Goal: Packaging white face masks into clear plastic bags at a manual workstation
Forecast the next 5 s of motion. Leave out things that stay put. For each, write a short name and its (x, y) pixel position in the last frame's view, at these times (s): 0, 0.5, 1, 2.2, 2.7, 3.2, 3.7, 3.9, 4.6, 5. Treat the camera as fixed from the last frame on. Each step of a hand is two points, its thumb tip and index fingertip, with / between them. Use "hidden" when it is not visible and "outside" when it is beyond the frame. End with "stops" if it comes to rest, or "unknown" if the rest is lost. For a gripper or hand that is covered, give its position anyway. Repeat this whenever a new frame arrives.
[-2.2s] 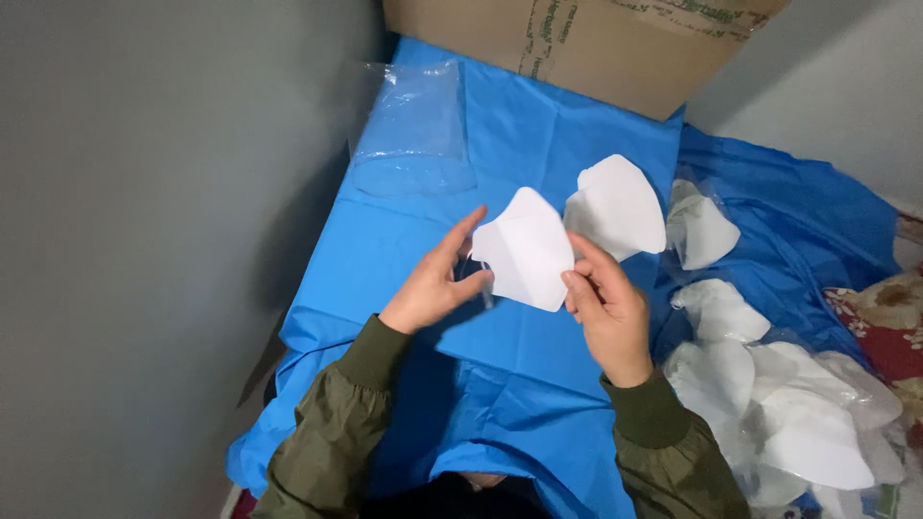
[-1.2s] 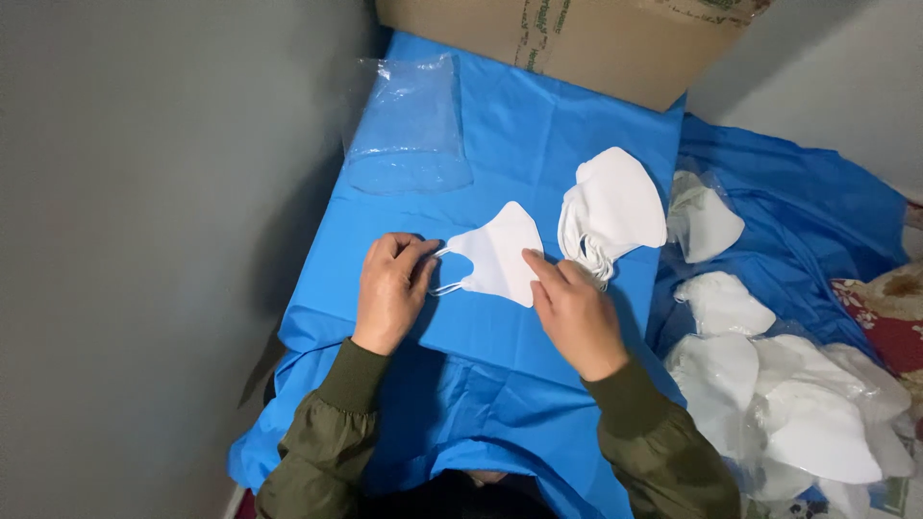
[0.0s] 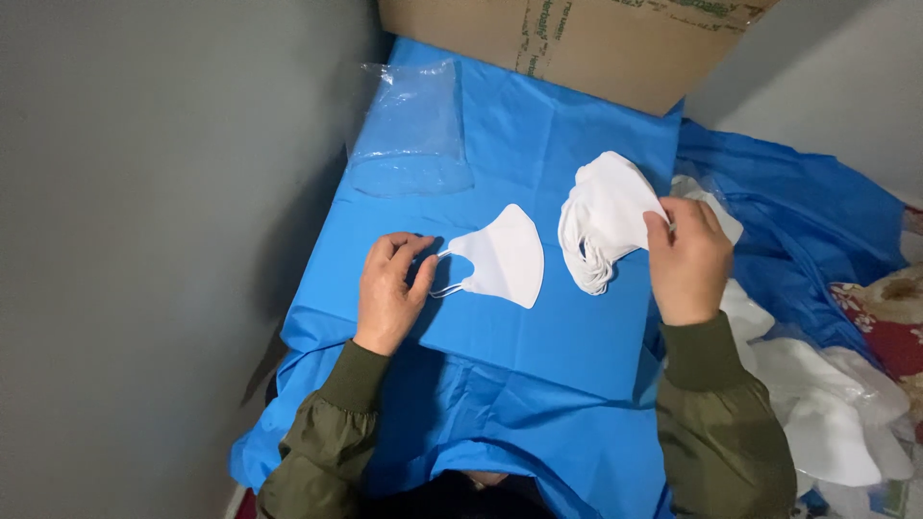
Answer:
white face mask: (617, 206) (532, 253) (507, 254) (506, 254) (506, 254) (506, 254) hidden hidden hidden hidden
white face mask: hidden (619, 201) (619, 201) (619, 201) (617, 199) (618, 206) (526, 243) (512, 248) stops
left hand: (433, 255)/(431, 241) (478, 273)/(467, 222) (437, 261)/(443, 244) (439, 256)/(431, 239) (432, 253)/(428, 239) (431, 254)/(427, 237) (458, 261)/(454, 223) (440, 256)/(448, 235) (431, 260)/(444, 243) (441, 256)/(440, 239)
right hand: (653, 212)/(662, 205) (575, 275)/(579, 234) (542, 268)/(539, 235) (614, 231)/(618, 206) (622, 219)/(660, 181) (657, 207)/(665, 199) (563, 266)/(572, 225) (550, 264)/(554, 230) (539, 267)/(529, 249) (572, 251)/(568, 231)

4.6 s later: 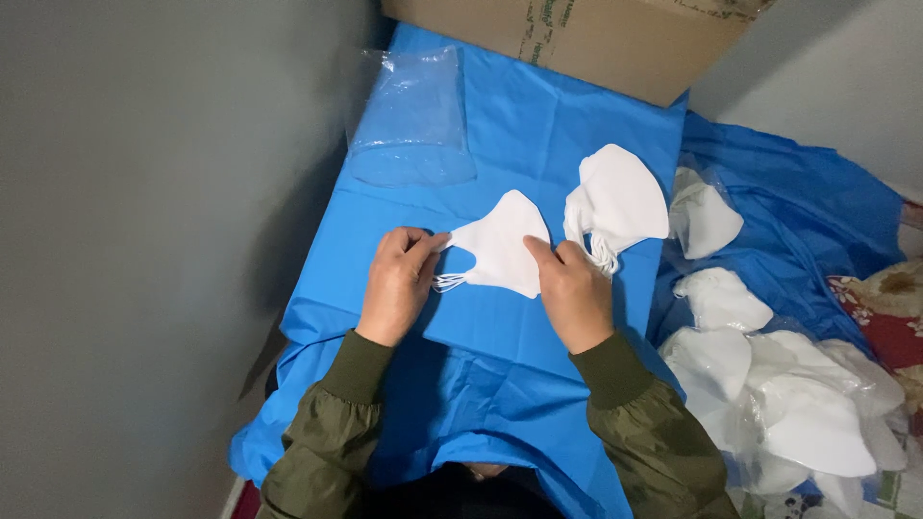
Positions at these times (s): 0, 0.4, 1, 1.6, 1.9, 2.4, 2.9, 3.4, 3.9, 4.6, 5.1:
white face mask: (623, 196) (623, 196) (620, 192) (616, 196) (539, 228) (512, 242) (505, 244) (510, 244) (510, 244) hidden hidden
white face mask: hidden hidden hidden hidden (623, 194) (623, 194) (623, 194) (623, 194) (620, 191) (526, 232) (508, 241)
left hand: (432, 253)/(445, 236) (442, 249)/(441, 232) (441, 250)/(439, 235) (440, 247)/(437, 226) (488, 271)/(450, 193) (442, 248)/(447, 229) (436, 254)/(444, 240) (441, 248)/(437, 229) (440, 246)/(436, 229) (470, 255)/(460, 211) (444, 252)/(447, 230)
right hand: (541, 260)/(531, 242) (575, 244)/(571, 224) (624, 212)/(664, 175) (652, 205)/(657, 194) (588, 249)/(586, 216) (545, 254)/(546, 218) (540, 266)/(531, 245) (629, 216)/(656, 182) (624, 214)/(666, 173) (569, 258)/(573, 214) (545, 258)/(540, 225)

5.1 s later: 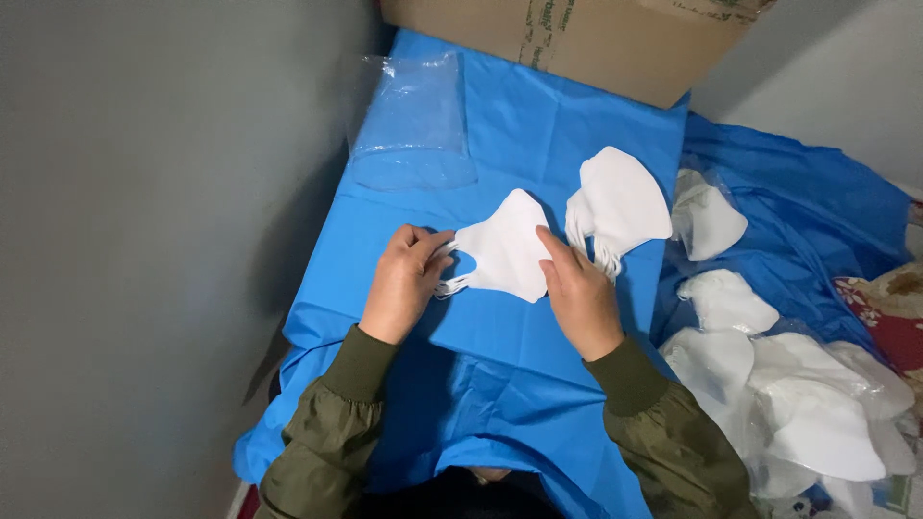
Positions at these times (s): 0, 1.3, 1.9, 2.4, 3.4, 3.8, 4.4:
white face mask: (626, 199) (620, 196) (613, 202) (522, 240) (510, 249) stops
right hand: (547, 263)/(541, 230) (626, 219)/(666, 179) (649, 214)/(652, 192) (566, 263)/(572, 224) (548, 270)/(543, 239) (633, 215)/(669, 180) (646, 209)/(658, 198)

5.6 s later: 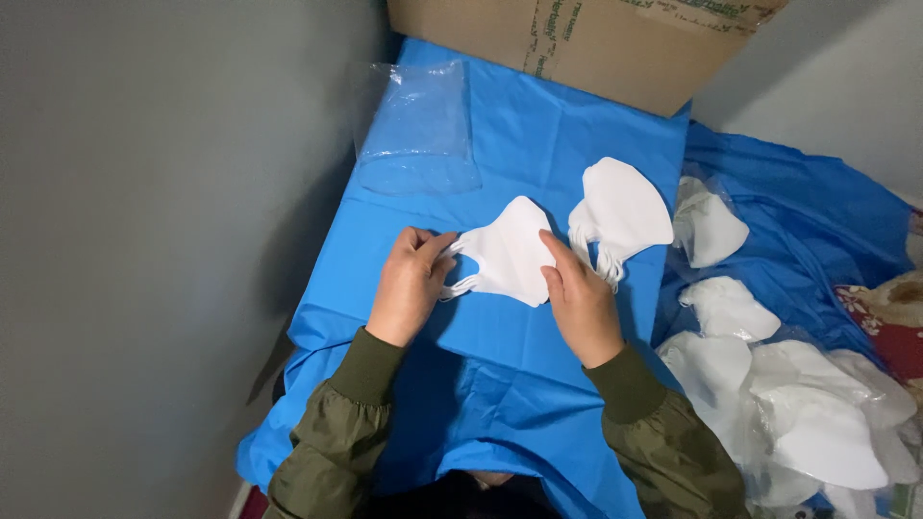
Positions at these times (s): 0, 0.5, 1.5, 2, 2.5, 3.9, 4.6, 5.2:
white face mask: (627, 208) (627, 208) (622, 202) (601, 203) (526, 243) (514, 250) (514, 250) hidden
white face mask: hidden hidden hidden hidden (623, 205) (623, 205) (619, 206) (537, 239)
left hand: (448, 262)/(451, 237) (453, 259)/(449, 234) (452, 255)/(445, 232) (452, 256)/(438, 221) (461, 253)/(461, 220) (453, 254)/(447, 233) (453, 253)/(447, 232) (476, 260)/(471, 215)
right hand: (546, 266)/(543, 229) (550, 271)/(544, 244) (635, 224)/(667, 189) (648, 229)/(645, 213) (570, 273)/(581, 229) (635, 226)/(659, 191) (651, 214)/(660, 204) (582, 267)/(588, 225)

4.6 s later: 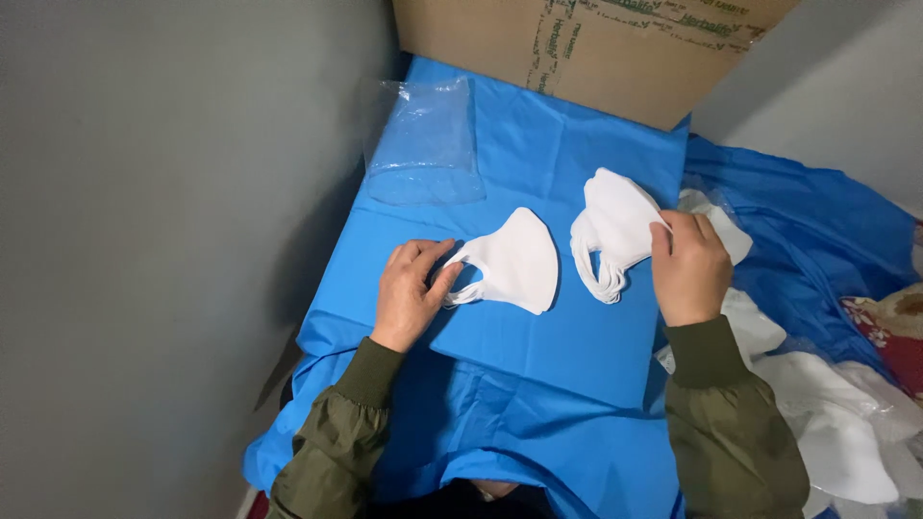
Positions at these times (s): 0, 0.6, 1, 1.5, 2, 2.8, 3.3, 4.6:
white face mask: (620, 219) (540, 250) (521, 259) (513, 261) (517, 260) (517, 260) (517, 260) hidden
white face mask: hidden (625, 217) (625, 217) (625, 217) (625, 217) (622, 215) (595, 227) (514, 260)
left hand: (458, 264)/(452, 244) (481, 270)/(476, 227) (456, 257)/(461, 238) (454, 272)/(458, 251) (462, 268)/(450, 239) (457, 265)/(451, 240) (466, 268)/(448, 221) (451, 272)/(455, 250)
right hand: (652, 226)/(661, 217) (584, 277)/(589, 237) (558, 277)/(558, 244) (548, 279)/(543, 257) (612, 243)/(620, 218) (634, 232)/(666, 203) (638, 246)/(638, 232) (552, 281)/(544, 258)

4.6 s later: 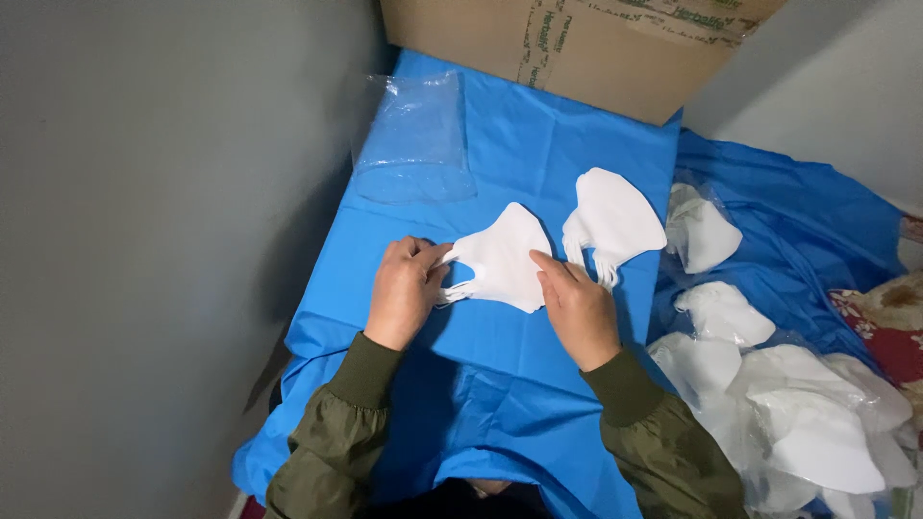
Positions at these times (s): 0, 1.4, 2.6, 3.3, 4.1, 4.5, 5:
white face mask: (619, 216) (613, 210) (509, 256) stops
white face mask: hidden hidden (618, 216) (618, 216) (615, 214) (611, 214) (586, 224)
left hand: (442, 270)/(446, 248) (446, 256)/(434, 232) (450, 267)/(449, 239) (457, 264)/(445, 231) (450, 262)/(442, 234) (451, 262)/(442, 234) (452, 261)/(432, 213)
right hand: (544, 278)/(537, 255) (650, 215)/(655, 206) (545, 270)/(540, 240) (564, 270)/(568, 239) (626, 231)/(657, 199) (639, 224)/(654, 210) (631, 247)/(628, 233)

